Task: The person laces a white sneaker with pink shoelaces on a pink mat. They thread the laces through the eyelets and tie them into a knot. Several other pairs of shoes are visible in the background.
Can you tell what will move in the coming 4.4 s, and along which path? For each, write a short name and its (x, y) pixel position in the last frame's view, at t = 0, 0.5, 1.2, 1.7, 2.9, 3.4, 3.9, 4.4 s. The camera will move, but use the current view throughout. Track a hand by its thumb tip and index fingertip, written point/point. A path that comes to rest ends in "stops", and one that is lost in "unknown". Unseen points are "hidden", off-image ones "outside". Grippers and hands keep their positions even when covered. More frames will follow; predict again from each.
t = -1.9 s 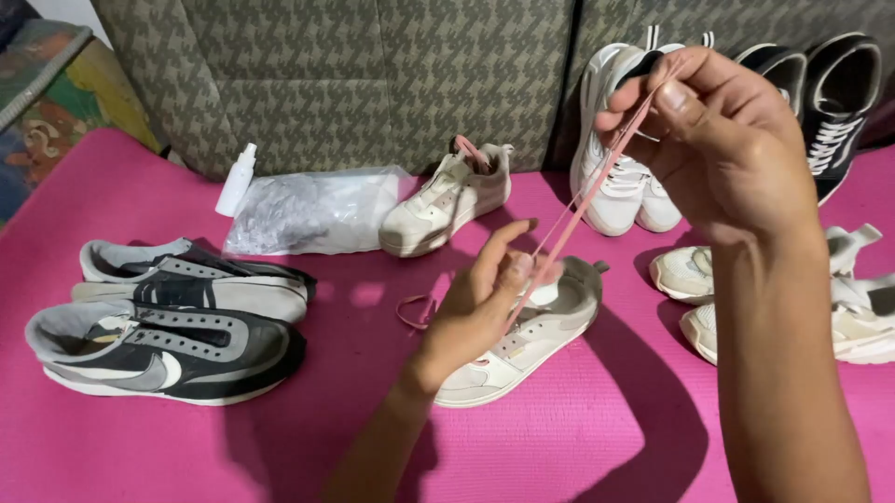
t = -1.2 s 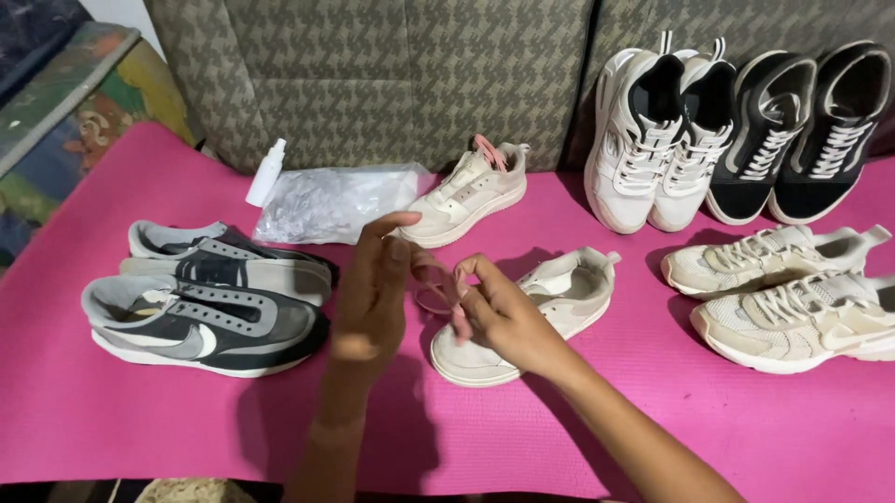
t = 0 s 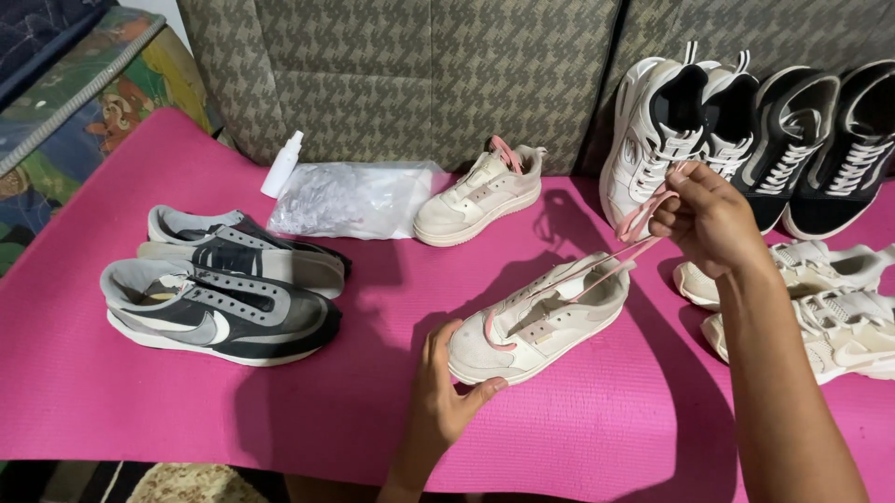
white sneaker: (538, 324) (549, 319) (553, 317) (557, 314) (543, 312) (535, 319) (535, 318) (543, 309)
pink shoelace: (594, 265) (605, 259) (605, 263) (600, 266) (592, 272) (574, 282) (579, 277) (583, 276)
left hand: (505, 381)/(460, 323) (479, 325)/(490, 328) (505, 345)/(505, 344) (513, 322)/(515, 330) (498, 324)/(503, 320) (492, 320)/(496, 319) (504, 320)/(503, 327) (524, 362)/(493, 294)
right hand: (671, 178)/(674, 185) (658, 190)/(663, 195) (654, 196)/(656, 193) (653, 194)/(652, 193) (645, 198)/(643, 202) (613, 208)/(607, 202) (611, 212)/(605, 206) (624, 199)/(625, 207)

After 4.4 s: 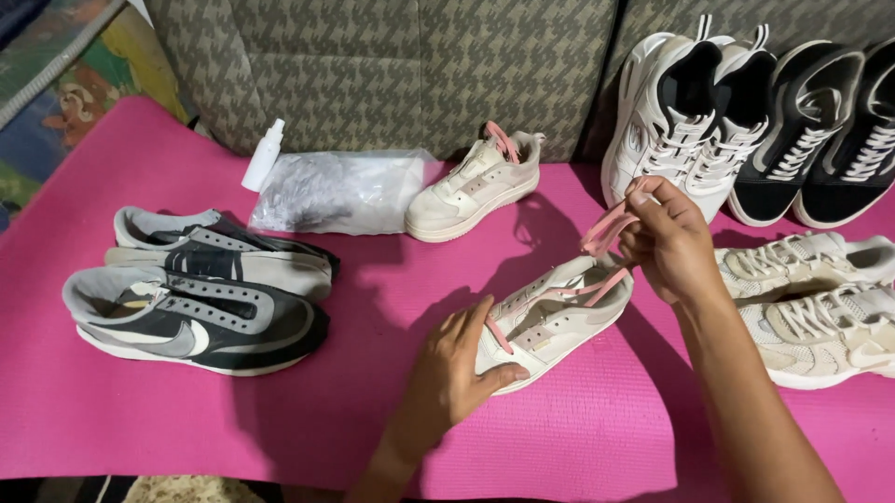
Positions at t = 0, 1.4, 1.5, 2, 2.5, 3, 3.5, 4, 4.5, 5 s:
white sneaker: (545, 321) (556, 323) (555, 323) (563, 327) (559, 324) (556, 316) (553, 323) (561, 298) stops
pink shoelace: (587, 279) (579, 267) (578, 265) (573, 265) (574, 265) (575, 271) (580, 255) (590, 189) (565, 191) (508, 340)
left hand: (524, 373)/(491, 299) (483, 350)/(494, 308) (480, 356)/(495, 310) (491, 342)/(496, 315) (482, 349)/(491, 318) (494, 376)/(480, 312) (539, 403)/(496, 333) (584, 387)/(577, 331) (593, 388)/(580, 343) (483, 398)/(483, 383)
right hand: (633, 196)/(634, 205) (627, 210)/(619, 216) (629, 210)/(622, 217) (622, 213)/(618, 218) (618, 212)/(612, 217) (618, 222)/(613, 225) (633, 149)/(623, 148) outside/(587, 6) (585, 70)/(568, 81) (599, 264)/(585, 244)

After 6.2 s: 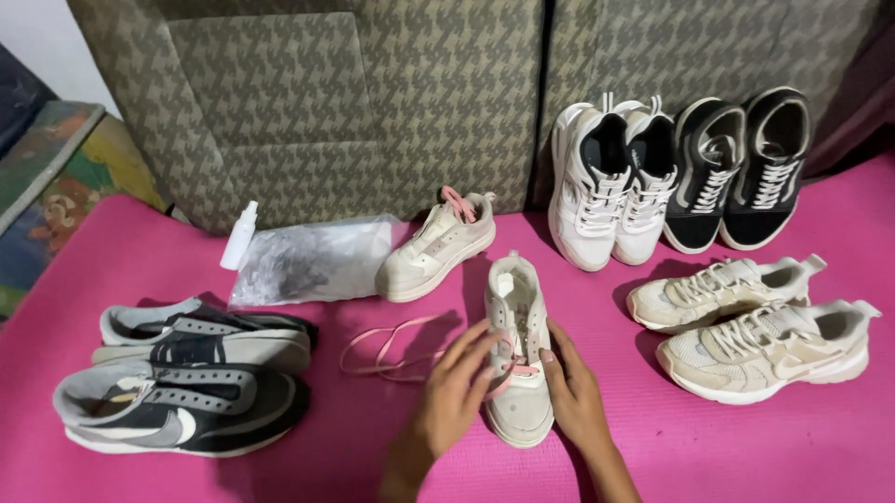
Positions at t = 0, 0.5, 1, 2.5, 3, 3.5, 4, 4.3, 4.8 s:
white sneaker: (519, 349) (518, 350) (503, 355) (507, 387) stops
pink shoelace: (406, 356) (418, 361) (429, 362) (397, 350) (490, 366) (491, 366) (497, 363) (506, 377) (432, 357)
left hand: (490, 363)/(499, 331) (484, 385)/(493, 372) (492, 402)/(489, 383) (486, 344)/(470, 354) (463, 347)/(455, 357) (471, 350)/(464, 362) (427, 339)/(421, 355) (491, 362)/(488, 367) (516, 371)/(515, 378)
right hand: (546, 354)/(548, 319) (545, 354)/(547, 319) (529, 358)/(527, 321) (480, 366)/(478, 342) (567, 385)/(554, 367) (561, 391)/(551, 365) (640, 408)/(619, 374) (570, 376)/(555, 352) (525, 394)/(520, 385)

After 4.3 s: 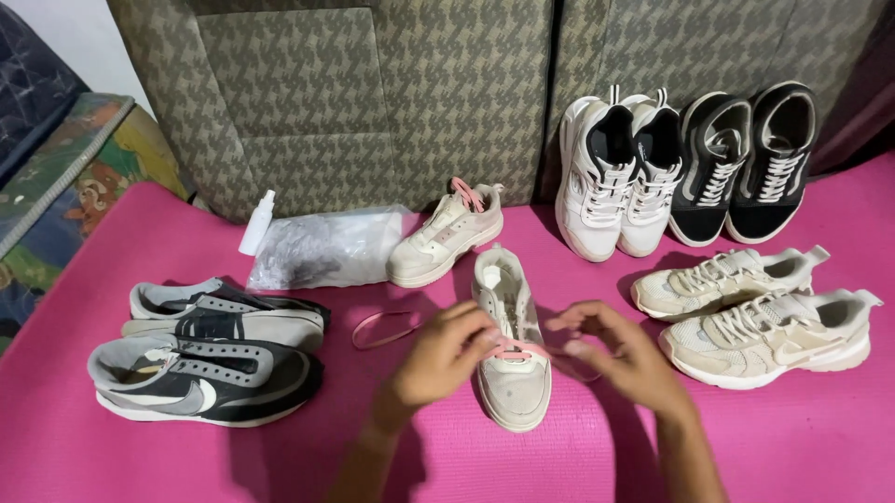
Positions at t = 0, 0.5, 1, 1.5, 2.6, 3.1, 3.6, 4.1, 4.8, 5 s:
white sneaker: (510, 340) (510, 340) (507, 334) (505, 335) (479, 343) (485, 349) (482, 335) (487, 338) stops
pink shoelace: (510, 345) (441, 325) (529, 348) (524, 348) (501, 347) (493, 349) (494, 349) (504, 352) (506, 349) (514, 344)
left hand: (497, 333)/(493, 338) (520, 342)/(519, 349) (508, 378)/(499, 332) (504, 390)/(499, 347) (493, 388)/(496, 348) (492, 385)/(493, 350) (487, 377)/(488, 351) (490, 376)/(485, 338) stops
right hand: (571, 347)/(558, 325) (528, 363)/(524, 355) (608, 349)/(594, 332) (554, 336)/(542, 330) (496, 325)/(483, 329) (488, 339)/(473, 339) (516, 326)/(505, 316) (507, 342)/(502, 329) (535, 347)/(537, 333) (589, 331)/(586, 331)

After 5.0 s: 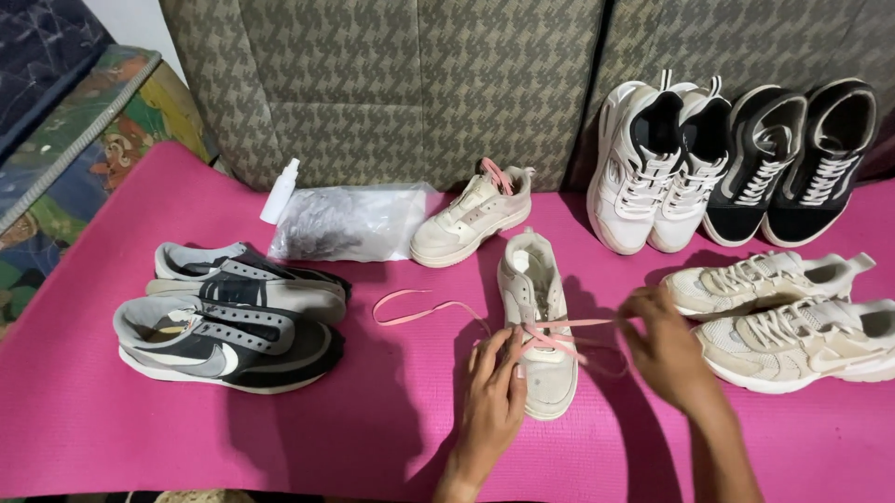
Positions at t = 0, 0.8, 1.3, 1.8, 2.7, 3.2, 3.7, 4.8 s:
pink shoelace: (540, 334) (549, 337) (531, 329) (508, 318) (510, 326) (530, 333) (543, 327) (536, 331)
left hand: (518, 367)/(518, 329) (529, 338)/(532, 332) (486, 306)/(490, 328) (434, 252)/(451, 267) (444, 282)/(451, 279) (522, 326)/(527, 321) (530, 330)/(521, 324) (520, 323)/(534, 305)
right hand: (621, 325)/(617, 326) (572, 338)/(565, 323) (568, 337)/(566, 333) (565, 339)/(566, 334) (564, 337)/(564, 333) (563, 334)/(565, 332) (631, 334)/(621, 332) (558, 340)/(553, 318)

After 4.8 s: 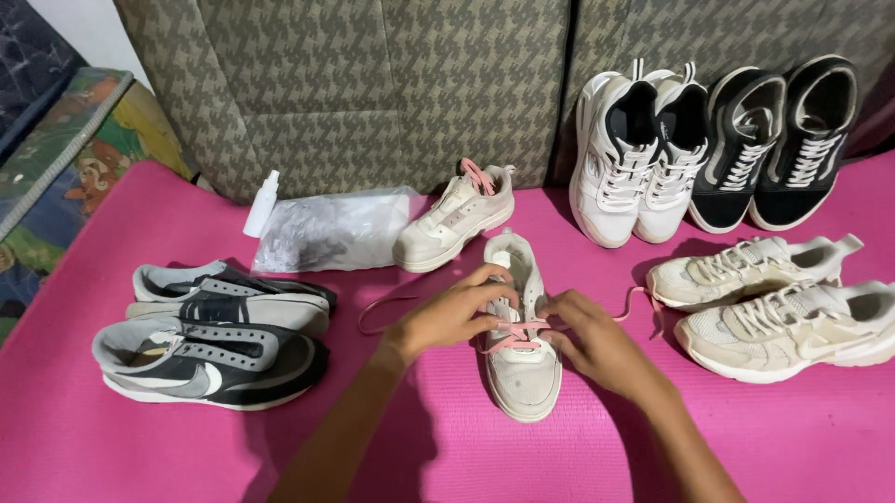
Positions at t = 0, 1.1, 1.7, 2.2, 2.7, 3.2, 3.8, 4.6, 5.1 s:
white sneaker: (522, 330) (522, 332) (505, 337) (506, 340) (504, 344) (486, 349) (486, 349) (497, 345) (501, 342)
pink shoelace: (520, 333) (520, 334) (503, 338) (507, 340) (534, 333) (493, 332) (456, 337) (565, 341) (556, 315)
left hand: (504, 325)/(517, 306) (525, 284)/(519, 284) (511, 274)/(512, 284) (523, 298)/(514, 278) (517, 284)/(511, 266) (475, 297)/(500, 258) (411, 284)/(411, 258) (495, 356)/(504, 362) (466, 353)/(476, 367)
right hand: (544, 340)/(538, 318) (547, 331)/(547, 325) (533, 335)/(534, 325) (557, 342)/(543, 343) (615, 325)/(611, 315) (516, 313)/(499, 302) (492, 373)/(490, 373) (656, 332)/(660, 295) (685, 249)/(682, 236)

